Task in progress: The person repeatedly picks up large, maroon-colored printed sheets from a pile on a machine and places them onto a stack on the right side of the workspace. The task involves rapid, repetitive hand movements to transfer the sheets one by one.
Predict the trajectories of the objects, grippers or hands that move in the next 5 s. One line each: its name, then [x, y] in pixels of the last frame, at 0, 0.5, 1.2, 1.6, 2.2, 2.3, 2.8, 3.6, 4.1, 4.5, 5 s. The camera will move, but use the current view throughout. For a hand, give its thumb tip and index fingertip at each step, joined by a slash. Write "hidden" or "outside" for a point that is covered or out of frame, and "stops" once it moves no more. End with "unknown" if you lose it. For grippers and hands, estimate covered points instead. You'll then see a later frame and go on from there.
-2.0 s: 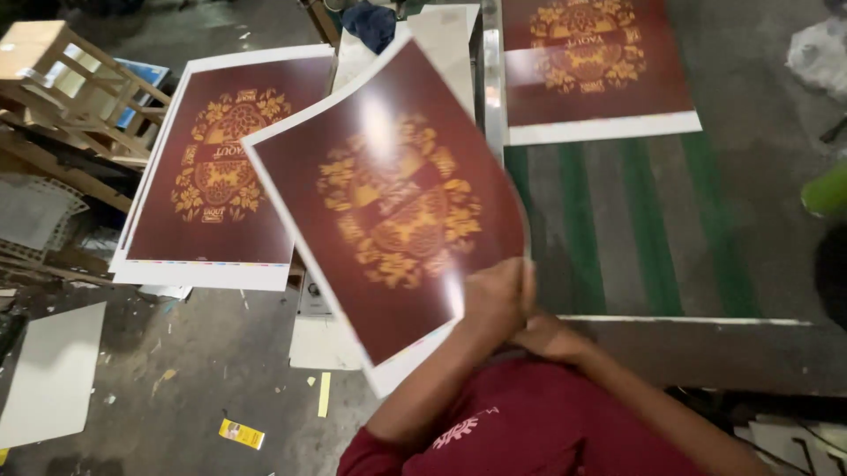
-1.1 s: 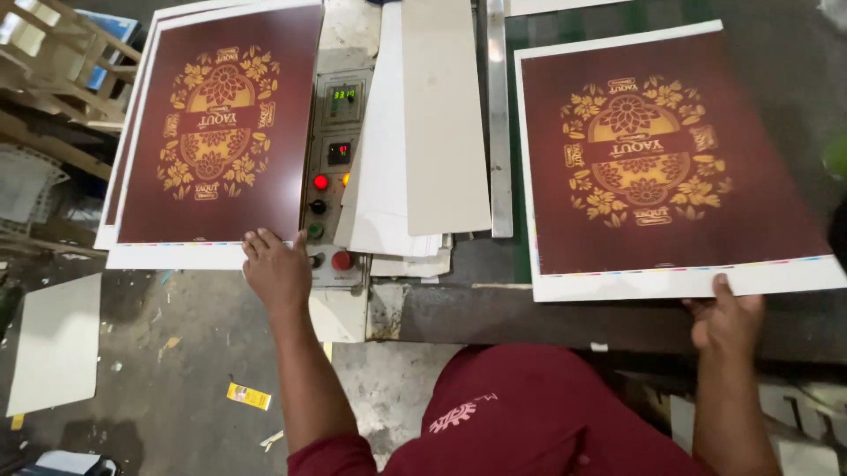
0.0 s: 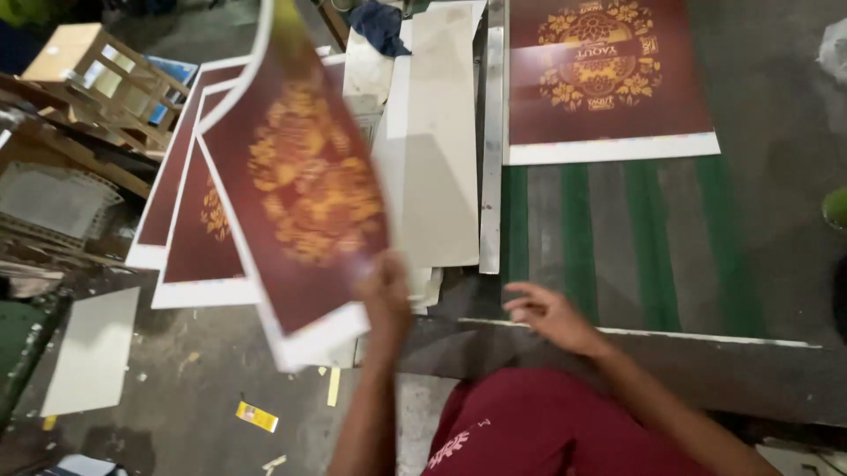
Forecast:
maroon printed sheet: [307, 178] [373, 229] [592, 168] [596, 139] [561, 63] [561, 63] [561, 63] hidden hidden hidden hidden
maroon printed sheet: [212, 205] [212, 205] [232, 182] [239, 177] [290, 225] [320, 227] [494, 193] [590, 147] [565, 73] stops
maroon printed sheet: [172, 178] [172, 178] [172, 178] [172, 178] [172, 178] [172, 178] [172, 178] [223, 152] [311, 195] [429, 211] [604, 184]
left hand: [392, 260]/[396, 268] [504, 313]/[498, 286] [339, 292]/[301, 274] [313, 294]/[293, 273] [422, 285]/[417, 284] [475, 280]/[468, 280] [361, 251]/[357, 225] [236, 260]/[232, 272] [412, 280]/[412, 283] [546, 288]/[536, 273] [284, 249]/[243, 245]
right hand: [519, 310]/[514, 283] [532, 316]/[522, 298] [672, 301]/[672, 294] [660, 249]/[660, 241] [539, 277]/[532, 259] [501, 325]/[491, 292] [632, 301]/[634, 290] [677, 256]/[680, 247] [582, 265]/[579, 252] [552, 303]/[550, 291] [706, 314]/[720, 297]

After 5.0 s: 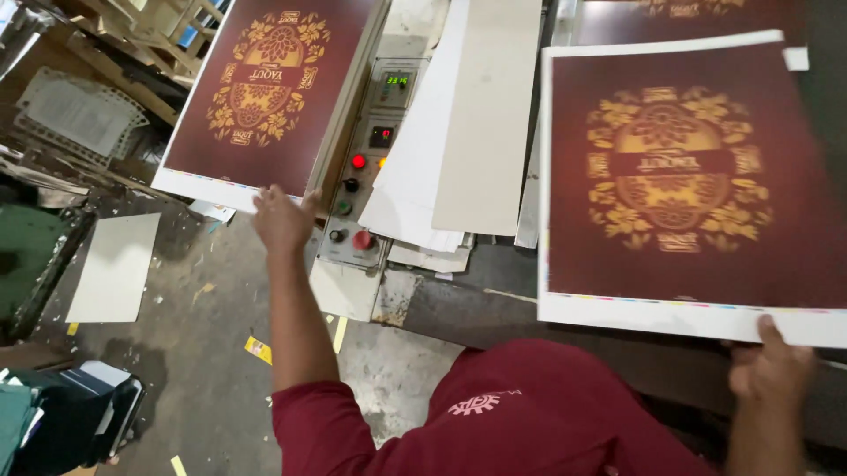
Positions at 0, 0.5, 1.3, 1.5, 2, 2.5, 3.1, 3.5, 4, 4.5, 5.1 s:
maroon printed sheet: [675, 167] [689, 153] [702, 31] [702, 31] [702, 31] [702, 31] hidden hidden hidden hidden hidden
maroon printed sheet: [267, 78] [282, 78] [522, 179] [520, 186] [657, 185] [700, 175] [748, 72] [748, 72] [748, 72] [748, 72] hidden
maroon printed sheet: hidden hidden [271, 81] [271, 81] [271, 81] [270, 84] [286, 92] [422, 166] [539, 167] [698, 181] [685, 116]
maroon printed sheet: hidden hidden hidden hidden hidden hidden [267, 75] [267, 75] [267, 75] [261, 94] [321, 117]
left hand: [316, 194]/[275, 185] [265, 184]/[260, 195] [576, 246]/[566, 251] [619, 275]/[610, 252] [319, 196]/[289, 185] [263, 202]/[262, 207] [275, 185]/[271, 181] [555, 230]/[537, 240] [432, 192]/[431, 179] [306, 217]/[285, 217] [377, 193]/[366, 211]
right hand: [754, 321]/[773, 306] [751, 291]/[759, 281] [561, 308]/[561, 276] [589, 291]/[591, 281] [740, 325]/[755, 314] [742, 320]/[757, 307] [696, 279]/[703, 269] [542, 305]/[539, 272] [648, 297]/[645, 285] [765, 346]/[779, 330] [730, 244]/[730, 235]

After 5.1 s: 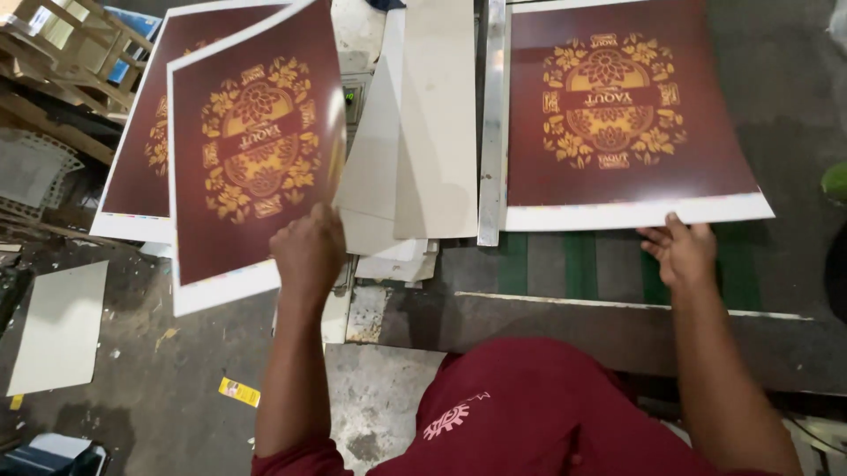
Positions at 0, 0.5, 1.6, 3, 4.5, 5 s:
maroon printed sheet: [610, 100] [601, 46] hidden hidden hidden hidden
maroon printed sheet: [258, 140] [371, 154] [639, 160] [586, 17] hidden hidden
maroon printed sheet: [148, 126] [148, 126] [207, 105] [439, 178] [621, 79] [595, 33]
maroon printed sheet: hidden hidden hidden [193, 109] [274, 146] [413, 188]
left hand: [331, 210]/[323, 229] [484, 233]/[480, 227] [255, 238]/[232, 248] [536, 239]/[532, 229] [362, 207]/[348, 224] [556, 249]/[535, 257]
right hand: [670, 214]/[669, 205] [538, 282]/[536, 252] [728, 309]/[733, 298] [571, 284]/[568, 282] [684, 202]/[678, 198] [528, 303]/[522, 278]

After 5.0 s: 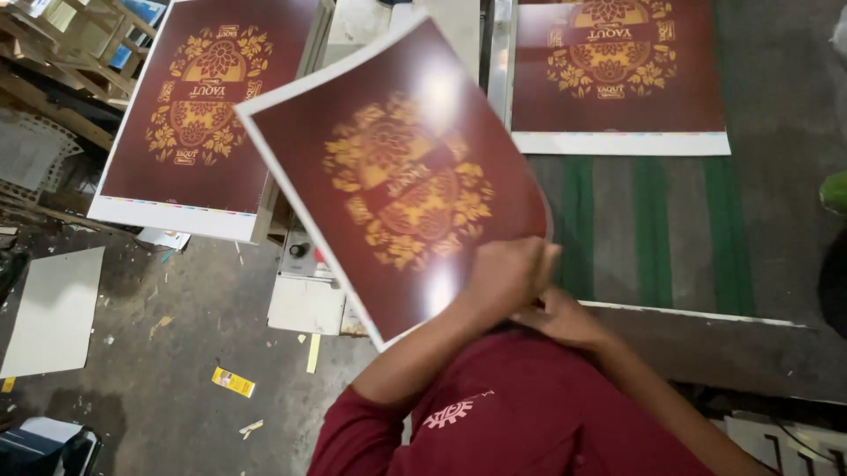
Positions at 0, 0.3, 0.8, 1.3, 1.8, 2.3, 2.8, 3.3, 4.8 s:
maroon printed sheet: [408, 181] [451, 179] [598, 165] [603, 137] [593, 57] [593, 57] [593, 57] [593, 57] hidden
maroon printed sheet: [208, 94] [208, 94] [208, 94] [208, 94] [193, 95] [382, 186] [569, 143] [624, 163] outside
maroon printed sheet: hidden hidden hidden hidden [200, 91] [200, 91] [200, 91] [200, 91] [218, 136]
left hand: [552, 250]/[531, 258] [501, 238]/[490, 225] [258, 209]/[210, 201] [251, 222]/[227, 228] [230, 211]/[231, 223] [550, 265]/[535, 264] [328, 194]/[315, 193] [253, 232]/[237, 237] [303, 208]/[305, 200]
right hand: [522, 304]/[518, 278] [578, 282]/[573, 282] [728, 300]/[740, 284] [695, 276]/[698, 266] [658, 229]/[656, 219] [521, 294]/[516, 277] [676, 274]/[684, 258] [731, 297]/[742, 282] [548, 258]/[542, 241]

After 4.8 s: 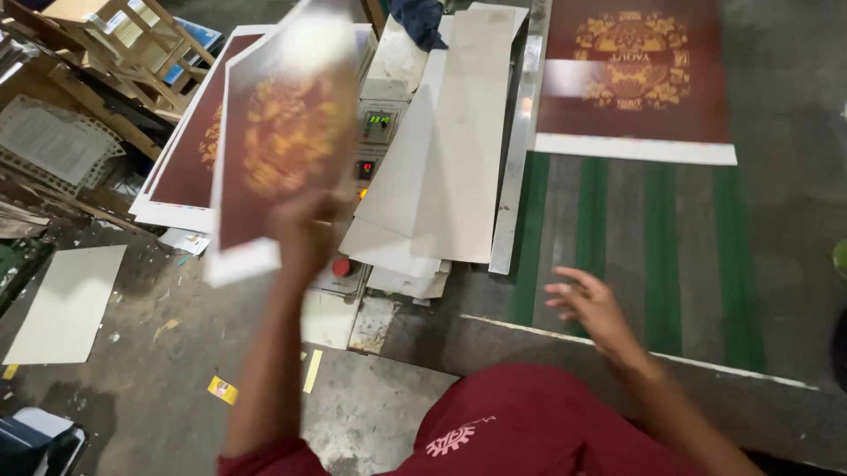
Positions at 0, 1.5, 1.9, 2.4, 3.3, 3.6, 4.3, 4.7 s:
maroon printed sheet: [285, 136] [642, 103] [639, 35] [639, 35] hidden hidden hidden hidden
maroon printed sheet: [199, 132] [274, 127] [397, 188] [525, 173] [635, 146] [629, 53] stops
maroon printed sheet: hidden [260, 101] [260, 101] [260, 101] [261, 105] [267, 100] [469, 184] [611, 186]
left hand: [338, 213]/[341, 206] [313, 246]/[311, 254] [534, 269]/[523, 273] [396, 219]/[381, 198] [272, 221]/[266, 228] [267, 201]/[266, 214] [540, 252]/[529, 245] [305, 212]/[261, 198]
right hand: [561, 286]/[555, 270] [689, 229]/[682, 226] [530, 317]/[528, 290] [636, 308]/[634, 300] [688, 269]/[692, 259] [667, 261]/[679, 255] [579, 295]/[576, 283] [712, 320]/[725, 301]

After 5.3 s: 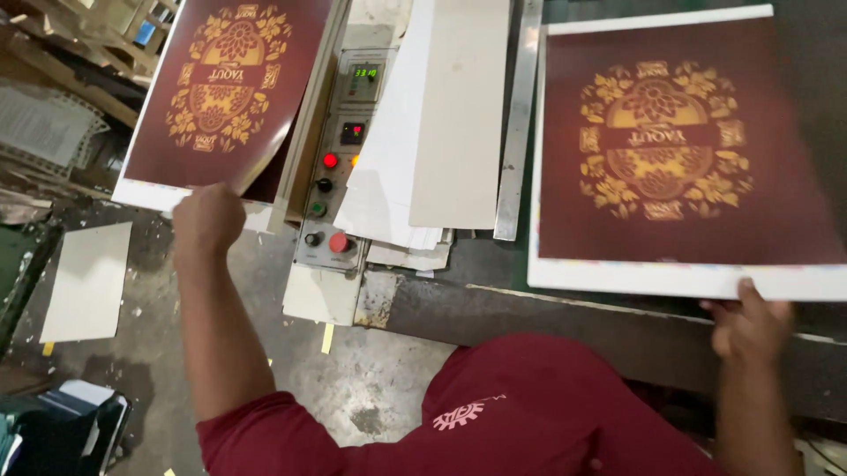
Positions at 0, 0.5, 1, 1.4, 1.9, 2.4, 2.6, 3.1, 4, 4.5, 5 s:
maroon printed sheet: [658, 140] [659, 66] [665, 6] outside outside outside hidden hidden hidden hidden hidden
maroon printed sheet: [228, 78] [267, 107] [322, 151] [335, 147] [571, 117] [660, 104] [651, 72] outside outside outside hidden
maroon printed sheet: hidden [157, 68] [157, 68] [157, 68] [157, 68] [218, 67] [222, 77] [299, 79] [667, 130] [653, 107] [655, 50]
maroon printed sheet: hidden hidden hidden hidden hidden hidden hidden [184, 86] [184, 86] [224, 69] [226, 73]
left hand: [228, 195]/[226, 202] [315, 196]/[309, 203] [448, 225]/[433, 236] [506, 217]/[495, 221] [379, 162]/[387, 153] [269, 203]/[252, 205] [243, 197]/[240, 202] [385, 195]/[381, 204] [298, 185]/[254, 180] [233, 205]/[237, 208] [230, 177]/[214, 189]
right hand: [742, 280]/[757, 264] [683, 212]/[686, 217] [630, 152]/[663, 126] [529, 262]/[527, 221] [680, 250]/[689, 236] [725, 239]/[732, 227] [699, 196]/[702, 187] [600, 224]/[595, 210] [734, 289]/[745, 271] [721, 249]/[725, 238] [681, 244]/[691, 231]

